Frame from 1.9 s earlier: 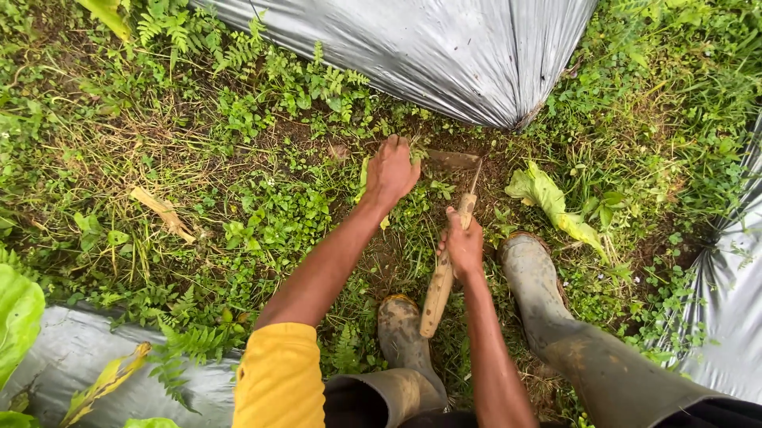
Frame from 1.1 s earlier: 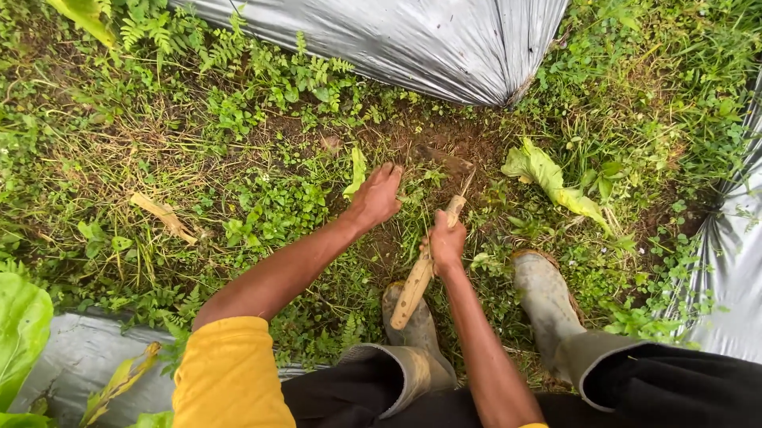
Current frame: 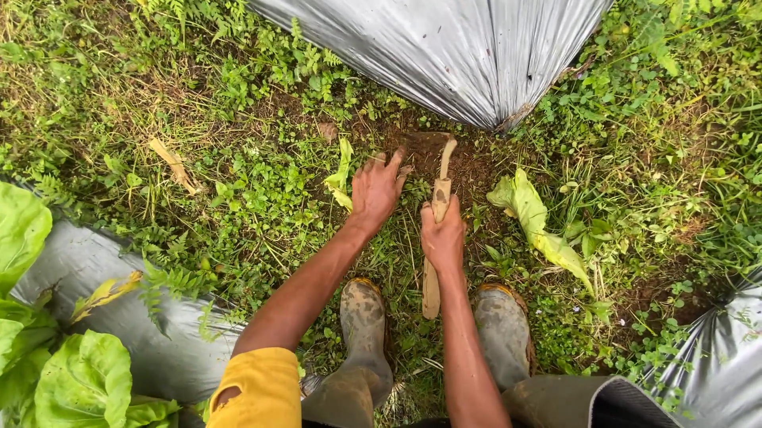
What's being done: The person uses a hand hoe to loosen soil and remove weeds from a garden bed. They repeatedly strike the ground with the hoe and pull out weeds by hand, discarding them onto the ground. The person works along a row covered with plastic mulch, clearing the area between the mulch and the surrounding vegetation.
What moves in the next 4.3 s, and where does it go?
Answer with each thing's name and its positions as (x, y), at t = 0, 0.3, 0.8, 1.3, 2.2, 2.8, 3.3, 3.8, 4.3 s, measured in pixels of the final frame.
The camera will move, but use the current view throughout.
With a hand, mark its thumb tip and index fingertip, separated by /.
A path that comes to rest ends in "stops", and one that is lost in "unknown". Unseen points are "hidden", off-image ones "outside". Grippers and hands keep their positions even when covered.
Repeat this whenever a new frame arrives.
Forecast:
hand hoe with wooden handle: (441, 202) (441, 203) (441, 204) (439, 227) (445, 249) (433, 234) (454, 248) (454, 263) (427, 260)
left hand: (403, 174)/(398, 152) (393, 184)/(397, 182) (395, 197)/(392, 187) (383, 212)/(372, 206) (380, 212)/(374, 201) (385, 222)/(375, 214) (389, 214)/(368, 198) (387, 226)/(377, 219) (381, 226)/(371, 221)
right hand: (432, 211)/(435, 206) (426, 208)/(429, 203) (429, 212)/(431, 209) (423, 228)/(422, 229) (424, 242)/(422, 246) (410, 230)/(409, 235) (430, 237)/(429, 245) (431, 256)/(430, 261) (413, 259)/(414, 263)

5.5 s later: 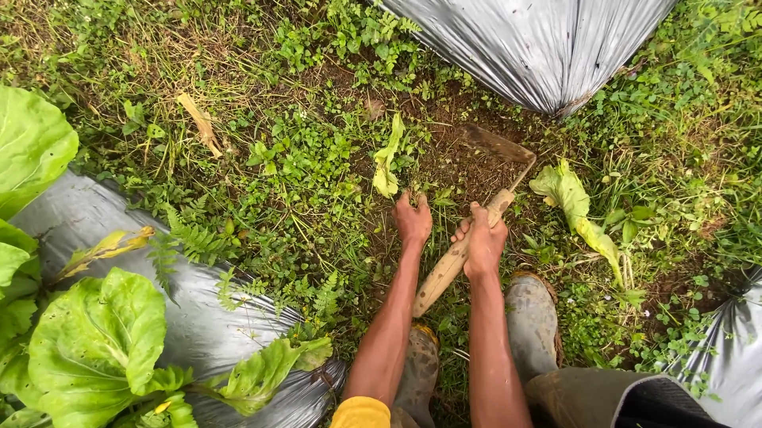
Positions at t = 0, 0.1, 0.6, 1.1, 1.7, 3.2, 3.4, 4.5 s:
hand hoe with wooden handle: (494, 210) (491, 209) (467, 218) (468, 224) (470, 242) (456, 252) (425, 258) (510, 232)
left hand: (422, 196)/(409, 193) (422, 196)/(409, 192) (421, 199)/(407, 194) (419, 205)/(393, 198) (433, 211)/(424, 203) (412, 210)/(405, 212) (404, 215)/(397, 214) (461, 188)/(454, 172)
right hand: (470, 205)/(467, 211) (464, 206)/(462, 211) (454, 222)/(452, 227) (456, 225)/(453, 229) (453, 242)/(454, 249) (436, 243)/(435, 248) (413, 257)/(413, 263) (485, 226)/(481, 229)

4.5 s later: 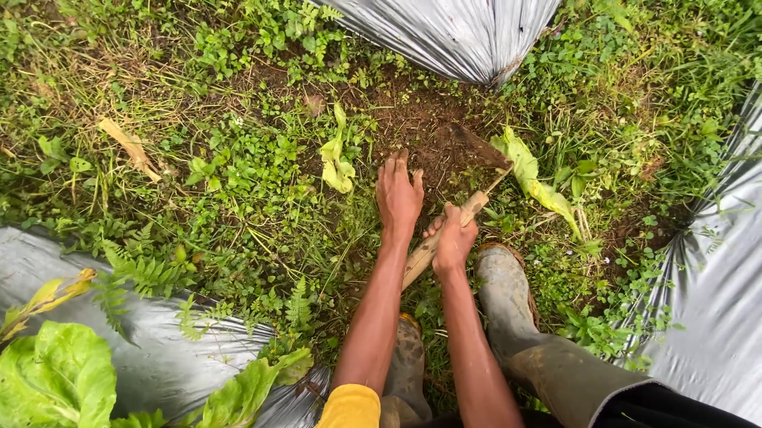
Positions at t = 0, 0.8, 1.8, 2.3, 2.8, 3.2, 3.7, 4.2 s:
hand hoe with wooden handle: (469, 209) (452, 236) (502, 224) (503, 233) (460, 233) (490, 226) (445, 214) (432, 211)
left hand: (414, 174)/(405, 159) (422, 190)/(424, 176) (426, 196)/(424, 188) (424, 181)/(425, 189) (413, 181)/(414, 190) (386, 221)/(386, 218) (371, 196)/(365, 176) (362, 199)/(370, 202)
right hand: (444, 208)/(441, 211) (437, 230)/(434, 237) (482, 221)/(482, 224) (479, 222)/(479, 228) (449, 229)/(447, 234) (467, 216)/(465, 223) (422, 214)/(423, 219) (417, 216)/(415, 220)

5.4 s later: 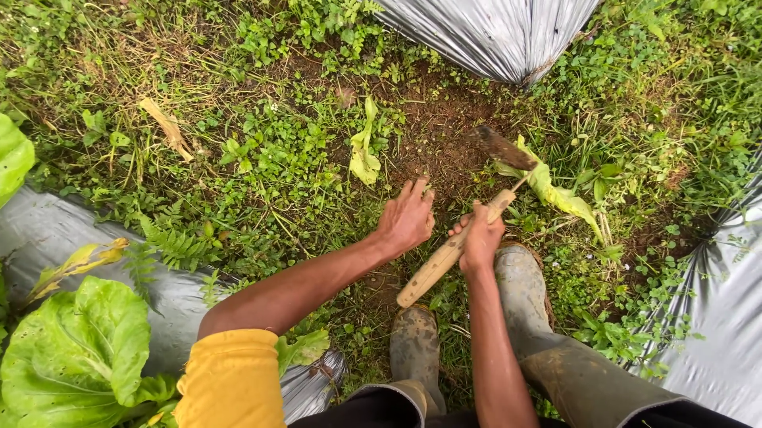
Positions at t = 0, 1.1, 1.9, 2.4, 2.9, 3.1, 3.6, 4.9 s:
hand hoe with wooden handle: (495, 208) (463, 238) (468, 237) (466, 236) (467, 237) (470, 225) (462, 230) (482, 190)
left hand: (422, 215)/(429, 199) (407, 186)/(411, 191) (422, 190)/(425, 164) (400, 201)/(395, 215) (397, 197)/(397, 204) (394, 199)/(396, 203) (419, 194)/(408, 180) (402, 194)/(414, 183)
right hand: (471, 206)/(469, 212) (457, 233)/(455, 237) (446, 236)/(445, 238) (447, 234)/(447, 240) (448, 232)/(447, 237) (449, 220)/(448, 224) (448, 243)/(448, 244) (460, 188)/(459, 192)

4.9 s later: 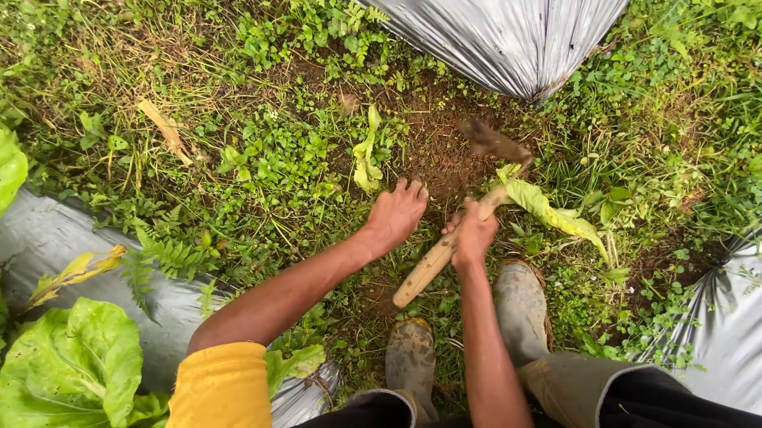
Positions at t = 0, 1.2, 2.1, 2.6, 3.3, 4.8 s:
hand hoe with wooden handle: (487, 206) (437, 182) (453, 152) (466, 152) (465, 155) (461, 163)
left hand: (404, 205)/(418, 193) (369, 151)/(365, 157) (384, 160)/(382, 168) (386, 154)/(386, 156) (384, 157)/(385, 159) (391, 159)/(398, 124)
right hand: (465, 203)/(463, 206) (424, 185)/(423, 187) (436, 160)/(437, 162) (443, 150)/(443, 151) (445, 160)/(443, 158) (446, 170)/(443, 171)

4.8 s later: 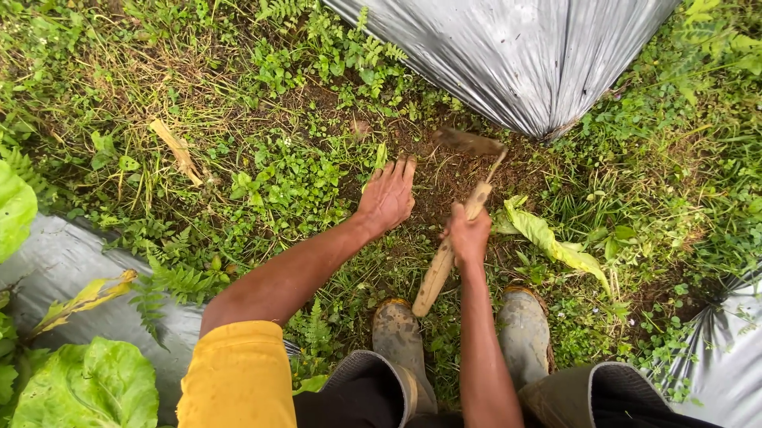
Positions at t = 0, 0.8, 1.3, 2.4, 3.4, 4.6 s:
hand hoe with wooden handle: (474, 202) (461, 212) (460, 216) (477, 222) (459, 215) (475, 212)
left hand: (405, 194)/(412, 160) (415, 183)/(417, 172) (412, 194)/(412, 202) (413, 203)/(416, 194) (397, 195)/(395, 173) (405, 234)/(412, 236)
right hand: (459, 208)/(456, 208) (447, 214)/(442, 218) (447, 218)/(442, 223) (467, 221)/(459, 225) (449, 213)/(444, 219) (458, 217)/(456, 222)

